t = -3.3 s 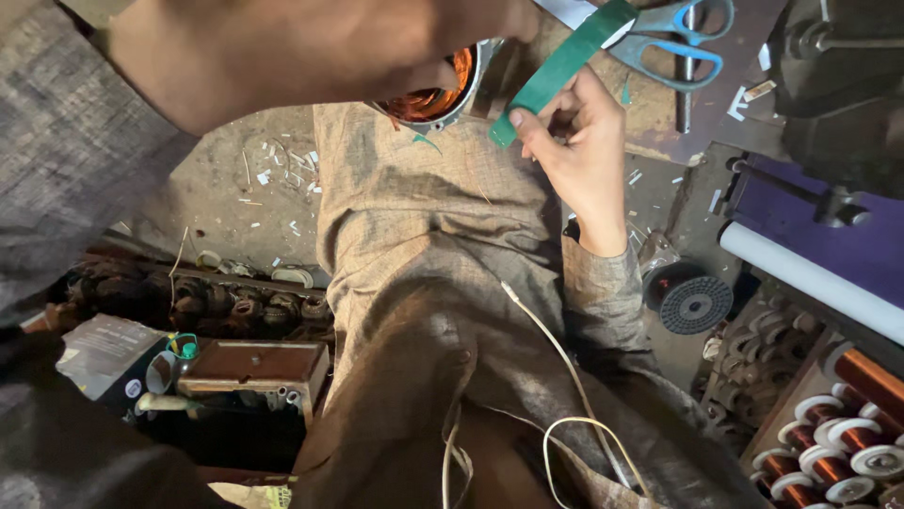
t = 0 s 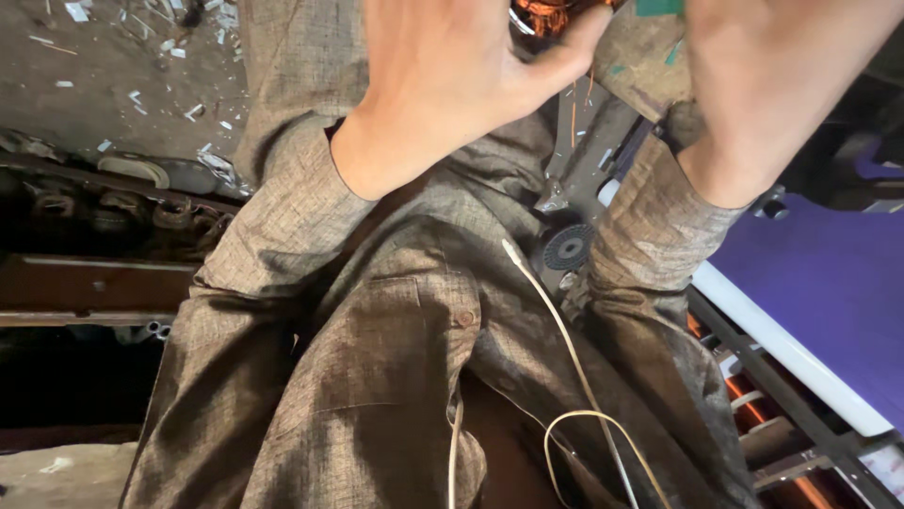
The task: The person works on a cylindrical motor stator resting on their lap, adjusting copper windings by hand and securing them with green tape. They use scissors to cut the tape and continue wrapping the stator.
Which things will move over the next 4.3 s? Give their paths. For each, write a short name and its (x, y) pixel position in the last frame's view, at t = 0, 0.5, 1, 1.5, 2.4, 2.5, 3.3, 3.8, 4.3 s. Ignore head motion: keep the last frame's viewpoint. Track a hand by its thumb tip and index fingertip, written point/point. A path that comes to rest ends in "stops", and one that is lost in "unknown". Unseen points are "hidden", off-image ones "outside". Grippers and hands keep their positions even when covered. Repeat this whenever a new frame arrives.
long green tape strip: (658, 7) (665, 13) (709, 3) outside outside outside outside outside outside

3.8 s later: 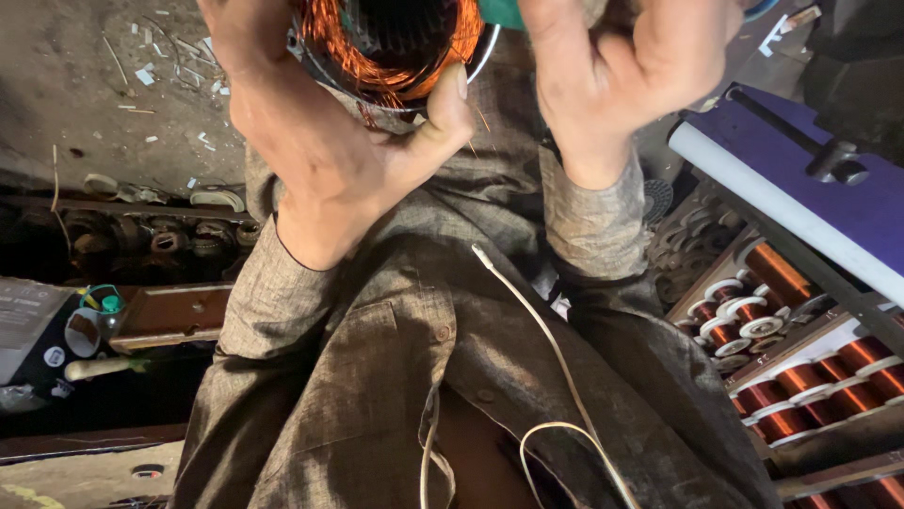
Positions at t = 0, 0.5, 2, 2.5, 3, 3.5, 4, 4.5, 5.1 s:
motor stator with copper windings: (395, 35) (400, 33) hidden hidden (439, 38) (421, 24) (438, 27) (436, 37) (406, 1)
long green tape strip: (501, 13) (498, 46) hidden hidden (585, 17) outside outside outside outside
right hand: outside/(603, 9) outside outside outside outside (527, 33)/outside (538, 0)/outside outside outside

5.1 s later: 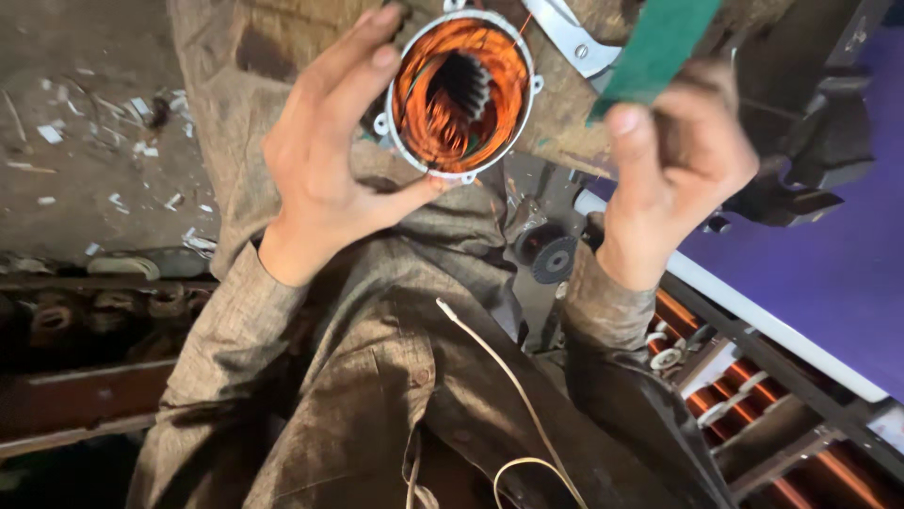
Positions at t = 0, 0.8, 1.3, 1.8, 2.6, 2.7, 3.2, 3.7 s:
motor stator with copper windings: (459, 95) hidden hidden (500, 108) (473, 133) (470, 131) (482, 135) (476, 122)
long green tape strip: (661, 45) (556, 113) (592, 107) (563, 84) (526, 55) (523, 53) (529, 55) (645, 153)
right hand: (616, 106)/(642, 82) (574, 91)/(592, 88) (637, 83)/(682, 75) (555, 89)/(617, 51) (533, 103)/(558, 106) (523, 104)/(553, 105) (523, 106)/(568, 92) (648, 146)/(670, 130)

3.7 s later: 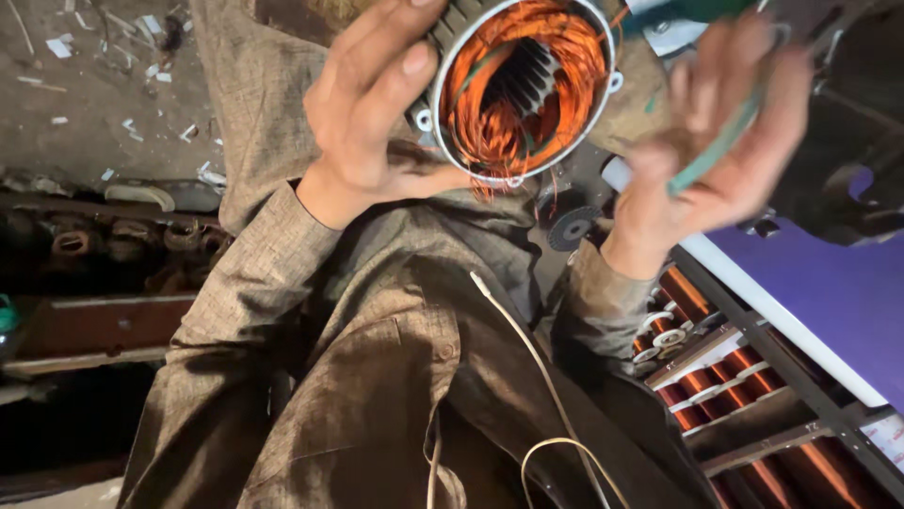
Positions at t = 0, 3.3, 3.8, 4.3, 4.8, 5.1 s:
motor stator with copper windings: (520, 85) (714, 141) stops
long green tape strip: (720, 139) outside outside outside outside (903, 146)
blue-handled scissors: (685, 35) hidden (603, 135) (637, 133) (612, 114) (630, 123)
left hand: (495, 165)/(420, 48) outside (816, 36)/(804, 24) (795, 37)/(779, 34) (782, 18)/(765, 21) (795, 44)/(782, 27)

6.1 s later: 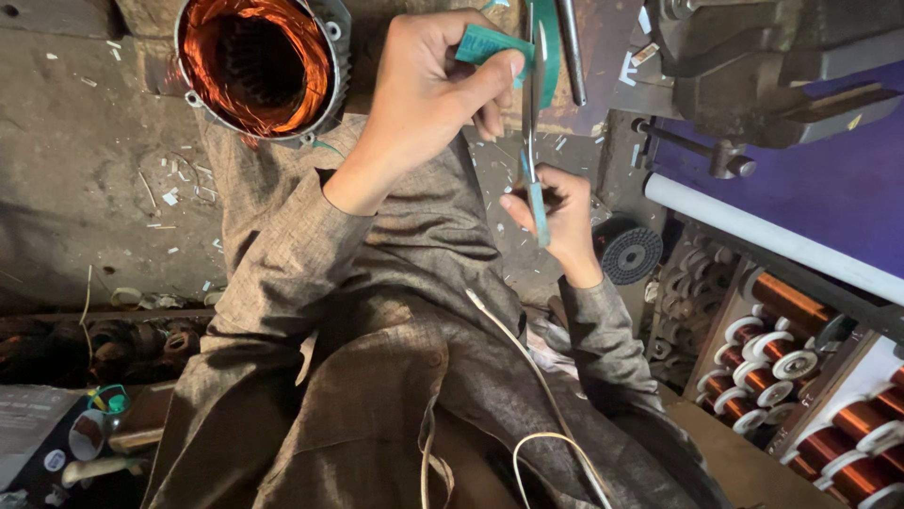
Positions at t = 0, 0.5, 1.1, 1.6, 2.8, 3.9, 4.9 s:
blue-handled scissors: (530, 141) (551, 153) (561, 148) (528, 137) (615, 113) (512, 146) (545, 176)
small green tape piece: (493, 48) (492, 64) (518, 43) (510, 41) (512, 134) (486, 59) (486, 95)
left hand: (516, 58)/(511, 70) (510, 87)/(502, 97) (526, 75)/(523, 73) (513, 65)/(512, 74) (519, 155)/(507, 133) (493, 75)/(499, 79) (493, 110)/(491, 120)
right hand: (504, 199)/(517, 199) (546, 209)/(563, 210) (544, 202)/(563, 209) (501, 190)/(519, 194) (534, 143)/(567, 124) (478, 212)/(489, 208) (540, 229)/(555, 226)

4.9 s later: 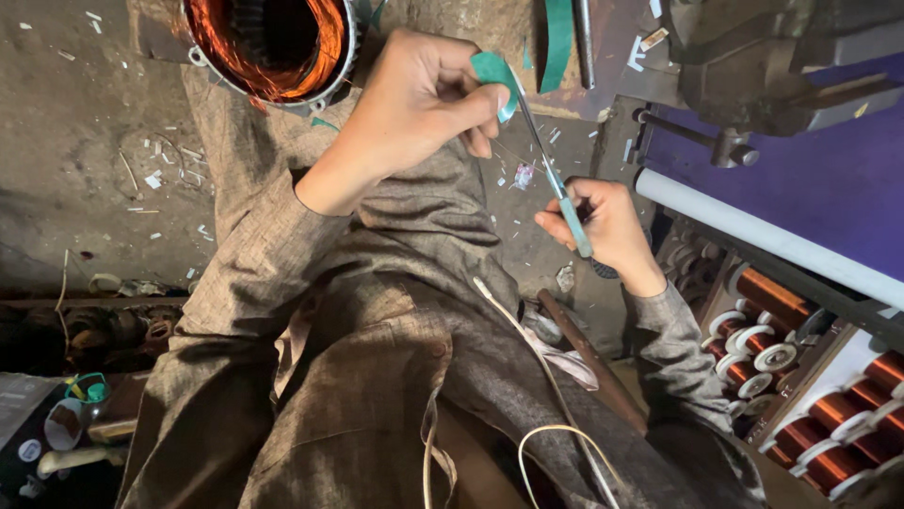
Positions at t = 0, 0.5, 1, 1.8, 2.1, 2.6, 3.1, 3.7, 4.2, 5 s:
motor stator with copper windings: (271, 40) (271, 40) (271, 40) (271, 40) (337, 38) (330, 42) stops
blue-handled scissors: (548, 167) (547, 141) (534, 16) (534, 16) (534, 16) (534, 16) (534, 16) (534, 16) (534, 16) hidden
small green tape piece: (496, 78) (497, 98) (491, 188) (508, 45) (457, 24) (487, 82) (450, 95) (464, 89) (525, 85) (523, 49)
left hand: (502, 95)/(499, 105) (505, 132)/(502, 135) (485, 197)/(463, 167) (375, 137)/(285, 100) (376, 121)/(225, 13) (293, 137)/(210, 71) (410, 164)/(403, 130) (364, 96)/(303, 46) (348, 103)/(335, 100) (368, 103)/(255, 34)
right hand: (539, 221)/(553, 218) (549, 213)/(557, 192) (508, 160)/(518, 146) (513, 45)/(531, 34) (471, 24)/outside (494, 68)/(511, 41) (452, 99)/(466, 85) (472, 89)/(482, 76) (533, 84)/(550, 87) (530, 44)/(553, 55)

